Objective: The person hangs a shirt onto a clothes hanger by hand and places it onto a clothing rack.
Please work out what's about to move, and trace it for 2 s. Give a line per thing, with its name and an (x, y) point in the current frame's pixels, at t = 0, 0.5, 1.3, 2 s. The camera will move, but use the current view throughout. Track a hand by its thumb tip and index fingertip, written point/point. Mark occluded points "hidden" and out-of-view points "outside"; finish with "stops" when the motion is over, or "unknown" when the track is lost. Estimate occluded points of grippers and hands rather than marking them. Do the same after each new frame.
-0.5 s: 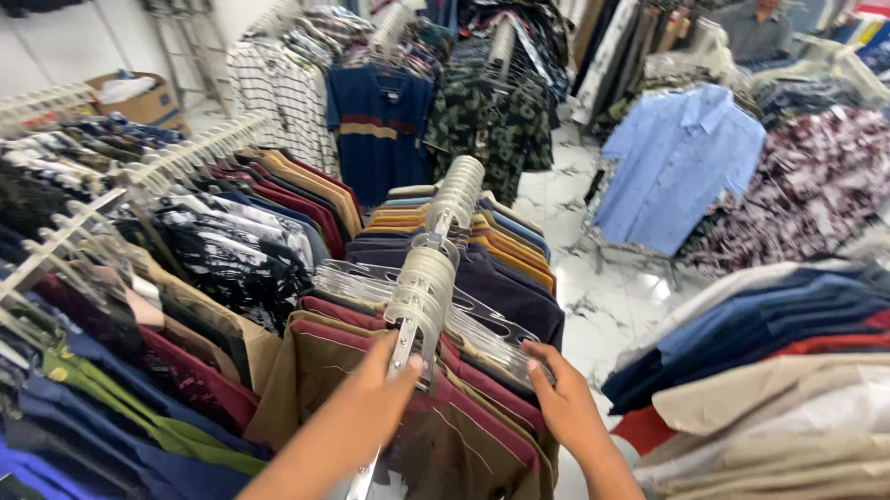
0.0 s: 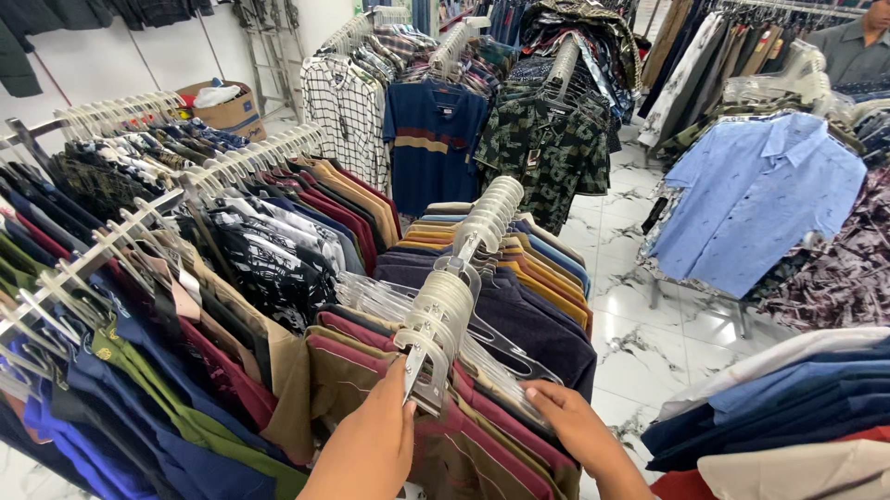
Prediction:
clear plastic clothes hanger: (470, 328) (472, 333) (562, 392) outside
left hand: (414, 407)/(409, 360) (414, 404)/(413, 364) (412, 399)/(409, 356) outside
right hand: (527, 387)/(514, 385) (550, 381)/(542, 374) (693, 485)/(690, 469) outside

